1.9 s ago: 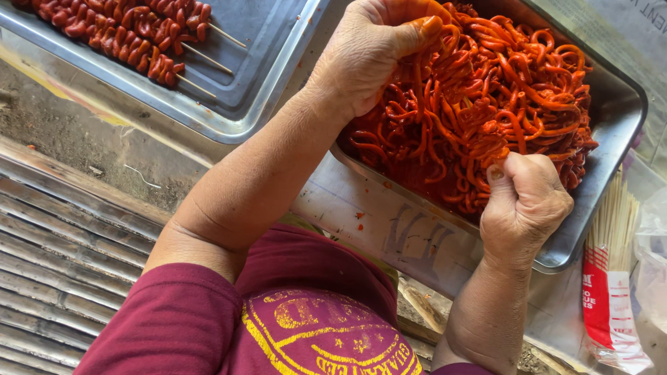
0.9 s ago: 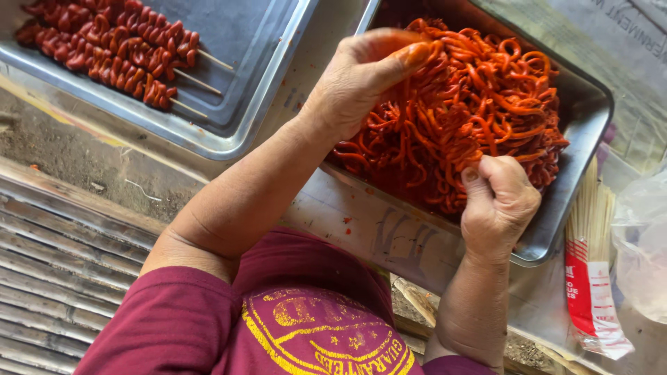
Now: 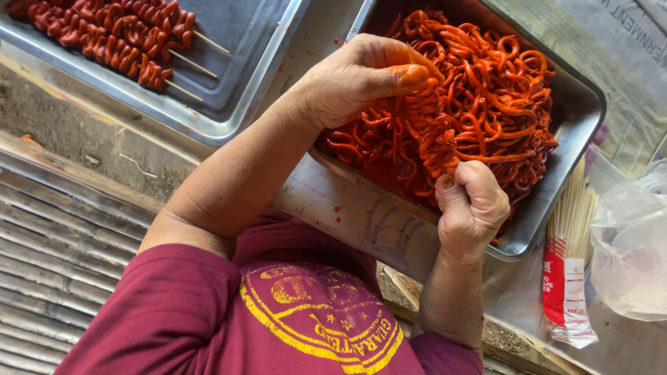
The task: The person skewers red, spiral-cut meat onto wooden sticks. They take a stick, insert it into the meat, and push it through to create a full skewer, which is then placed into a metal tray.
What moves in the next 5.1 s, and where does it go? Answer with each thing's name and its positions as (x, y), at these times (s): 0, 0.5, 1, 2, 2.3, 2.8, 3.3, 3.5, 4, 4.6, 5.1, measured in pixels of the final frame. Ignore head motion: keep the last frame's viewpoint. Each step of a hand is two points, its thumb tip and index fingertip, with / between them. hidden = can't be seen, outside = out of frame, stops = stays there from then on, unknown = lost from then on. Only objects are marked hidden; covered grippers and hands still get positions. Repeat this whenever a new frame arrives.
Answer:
wooden skewer threaded with red meat: (430, 127) (486, 123) (512, 104) (456, 87) (456, 91) (448, 105) (453, 105) (452, 104) (446, 105) (444, 107) (462, 105)
left hand: (417, 83)/(429, 79) (431, 103)/(423, 101) (456, 29)/(461, 20) (435, 18)/(444, 21) (435, 22)/(442, 23) (424, 50)/(432, 52) (429, 60)/(441, 39) (420, 34)/(427, 26) (419, 31)/(424, 19) (434, 48)/(436, 33) (439, 69)/(436, 85)
right hand: (443, 174)/(447, 180) (493, 176)/(494, 171) (514, 167)/(508, 165) (463, 144)/(470, 143) (464, 145)/(470, 146) (462, 148)/(469, 149) (467, 155)/(471, 156) (466, 152)/(472, 157) (461, 152)/(468, 154) (456, 153)/(465, 155) (471, 150)/(473, 155)

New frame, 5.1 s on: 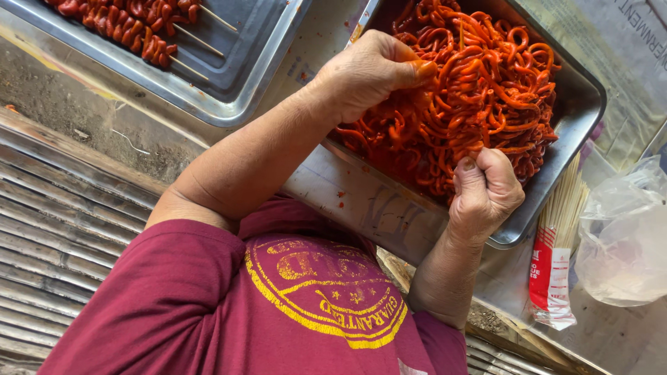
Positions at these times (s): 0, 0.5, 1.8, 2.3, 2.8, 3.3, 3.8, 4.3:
wooden skewer threaded with red meat: (459, 106) (449, 101) (449, 103) (438, 103) (437, 104) (437, 104) (437, 104) (443, 104)
left hand: (436, 67)/(432, 84) (417, 33)/(430, 28) (424, 45)/(432, 32) (413, 21)/(418, 8) (422, 30)/(426, 20) (420, 23)/(424, 12) (422, 24)/(424, 16) (437, 47)/(439, 21)

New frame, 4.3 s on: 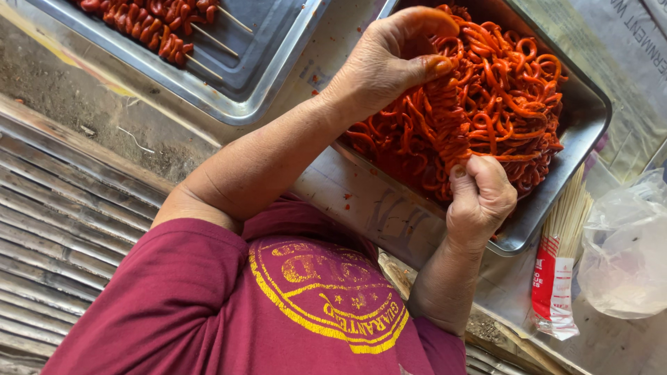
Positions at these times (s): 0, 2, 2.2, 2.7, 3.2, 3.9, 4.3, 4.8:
wooden skewer threaded with red meat: (448, 115) (571, 111) (471, 93) (476, 99) (471, 117) (466, 114) (464, 113) (459, 111)
left hand: (445, 60)/(447, 34) (487, 37)/(492, 28) (469, 23)/(480, 30) (464, 45)/(477, 32) (459, 44)/(464, 53) (447, 22)/(461, 21) (447, 24)/(457, 12) (450, 27)/(453, 10)
right hand: (456, 165)/(462, 170) (548, 171)/(547, 176) (476, 153)/(478, 156) (473, 168)/(473, 173) (476, 175)/(473, 181) (471, 173)/(478, 178) (473, 173)/(478, 173) (467, 170)/(471, 172)

